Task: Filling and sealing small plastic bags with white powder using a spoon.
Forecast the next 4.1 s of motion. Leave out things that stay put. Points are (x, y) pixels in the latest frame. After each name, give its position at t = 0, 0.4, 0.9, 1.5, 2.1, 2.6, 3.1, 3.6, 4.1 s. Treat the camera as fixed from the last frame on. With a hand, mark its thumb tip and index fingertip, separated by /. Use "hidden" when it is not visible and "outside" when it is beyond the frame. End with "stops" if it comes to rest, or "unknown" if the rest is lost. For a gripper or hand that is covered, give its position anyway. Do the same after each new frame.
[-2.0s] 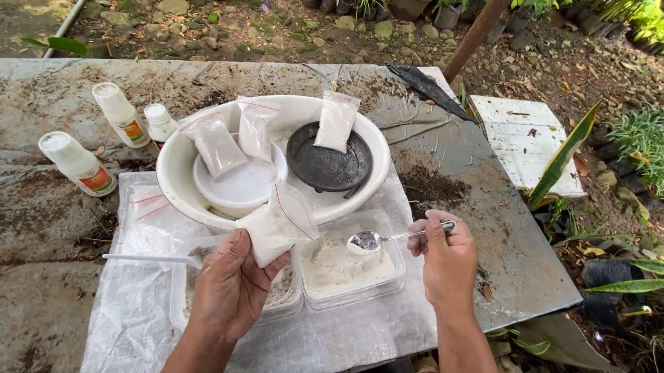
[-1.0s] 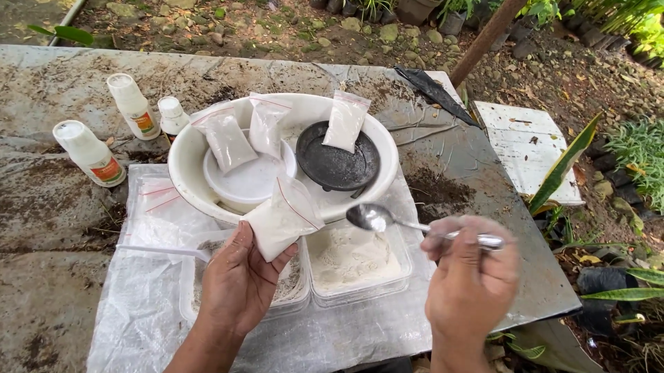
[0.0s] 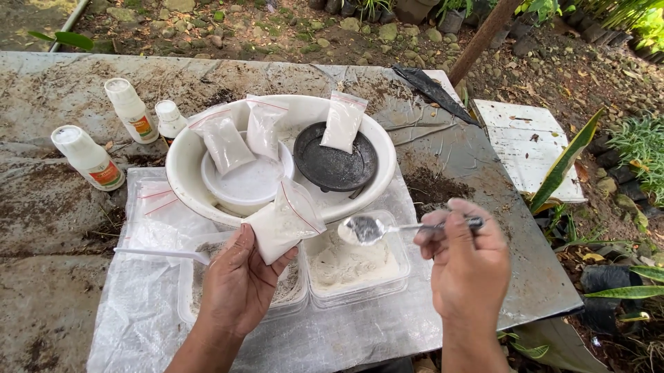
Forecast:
metal spoon: (407, 228) (375, 187) (404, 230) (371, 252) (405, 247) (433, 238) (371, 219) (403, 244) (375, 237)
right hand: (454, 218)/(452, 207) (411, 171)/(412, 166) (448, 235)/(440, 228) (392, 251)/(388, 246) (428, 246)/(428, 244) (484, 243)/(486, 229) (398, 221)/(398, 206) (432, 233)/(423, 235) (388, 222)/(384, 226)

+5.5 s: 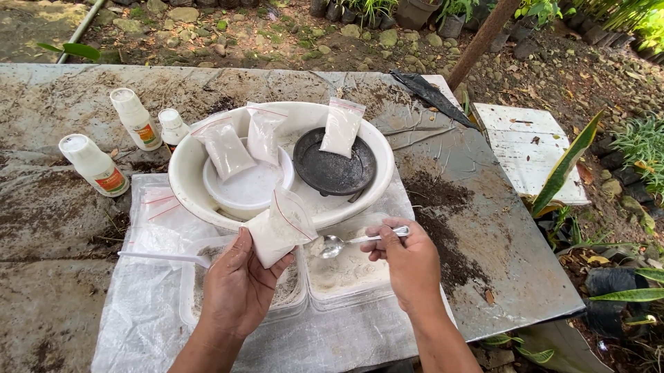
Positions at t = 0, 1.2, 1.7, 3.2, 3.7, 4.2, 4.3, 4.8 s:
metal spoon: (363, 239) (343, 224) (409, 239) (404, 245) (404, 219) (359, 207) (329, 217) (425, 240)
right hand: (383, 227)/(381, 224) (364, 228)/(351, 222) (441, 232)/(438, 228) (429, 239)/(429, 239) (447, 217)/(449, 206) (374, 203)/(371, 199) (345, 236)/(333, 226) (458, 241)/(451, 240)

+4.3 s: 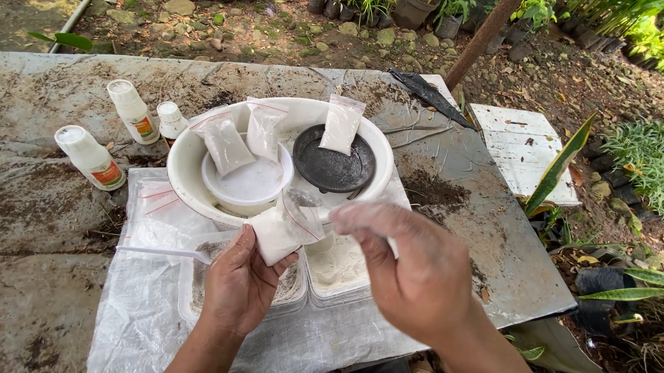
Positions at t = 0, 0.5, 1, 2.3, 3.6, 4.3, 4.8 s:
metal spoon: (337, 212) (428, 237) (412, 266) (404, 239) (364, 261) (414, 229) (371, 193)
right hand: (353, 231)/(341, 221) (460, 238)/(453, 237) (428, 265)/(423, 263) (445, 254)/(450, 239) (385, 255)/(380, 251) (457, 223)/(451, 212) (395, 184)/(396, 174)

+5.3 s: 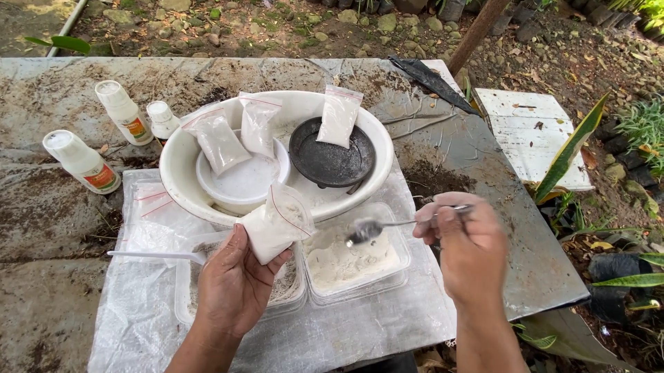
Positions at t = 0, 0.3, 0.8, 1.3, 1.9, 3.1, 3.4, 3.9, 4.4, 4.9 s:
metal spoon: (407, 222) (395, 238) (401, 239) (404, 241) (398, 181) (379, 245) (373, 247) (362, 260) (400, 238) (371, 182)
right hand: (442, 208)/(435, 205) (421, 219)/(415, 214) (425, 220)/(420, 213) (428, 220)/(421, 212) (441, 154)/(441, 146) (402, 240)/(398, 239) (398, 239)/(396, 237) (384, 246)/(381, 242) (435, 229)/(431, 218) (410, 158)/(410, 154)

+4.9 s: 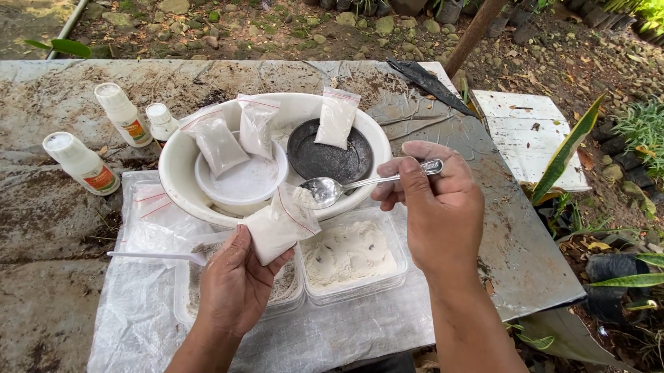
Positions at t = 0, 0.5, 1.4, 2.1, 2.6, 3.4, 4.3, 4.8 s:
small zip bag of white powder: (280, 225) (273, 224) (271, 224) (275, 224) (274, 225) (271, 224) (248, 224) (263, 223)
metal spoon: (369, 181) (329, 204) (395, 244) (405, 192) (353, 186) (379, 232) (385, 219) (385, 219)
left hand: (243, 228)/(260, 213) (240, 227)/(259, 209) (238, 228)/(259, 211) (240, 228)/(259, 210) (239, 229)/(258, 212) (227, 225)/(256, 209) (212, 222)/(250, 205) (246, 235)/(270, 213)
right hand: (407, 158)/(407, 154) (336, 210)/(326, 198) (422, 233)/(419, 229) (452, 171)/(451, 165) (382, 172)/(384, 164) (396, 212)/(396, 214) (263, 218)/(270, 213) (283, 216)/(281, 215)

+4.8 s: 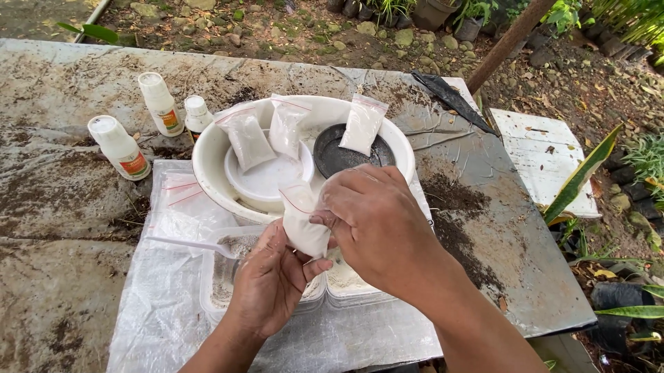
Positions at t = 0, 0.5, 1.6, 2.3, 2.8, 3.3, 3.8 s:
small zip bag of white powder: (304, 221) (306, 222) (305, 210) (297, 205) (301, 210) (304, 215) (314, 226)
metal spoon: (426, 227) (426, 227) (426, 227) (416, 239) (407, 237) (451, 247) (446, 251)
left hand: (284, 231)/(305, 212) (283, 229)/(300, 213) (278, 229)/(293, 214) (278, 228)/(291, 210) (282, 232)/(295, 214) (283, 233)/(295, 212) (292, 238)/(304, 213)
right hand: (328, 215)/(326, 215) (315, 208)/(321, 207) (427, 223)/(443, 202) (428, 219)/(427, 213) (406, 234)/(388, 235) (473, 245)/(456, 246) (471, 242)/(455, 243)

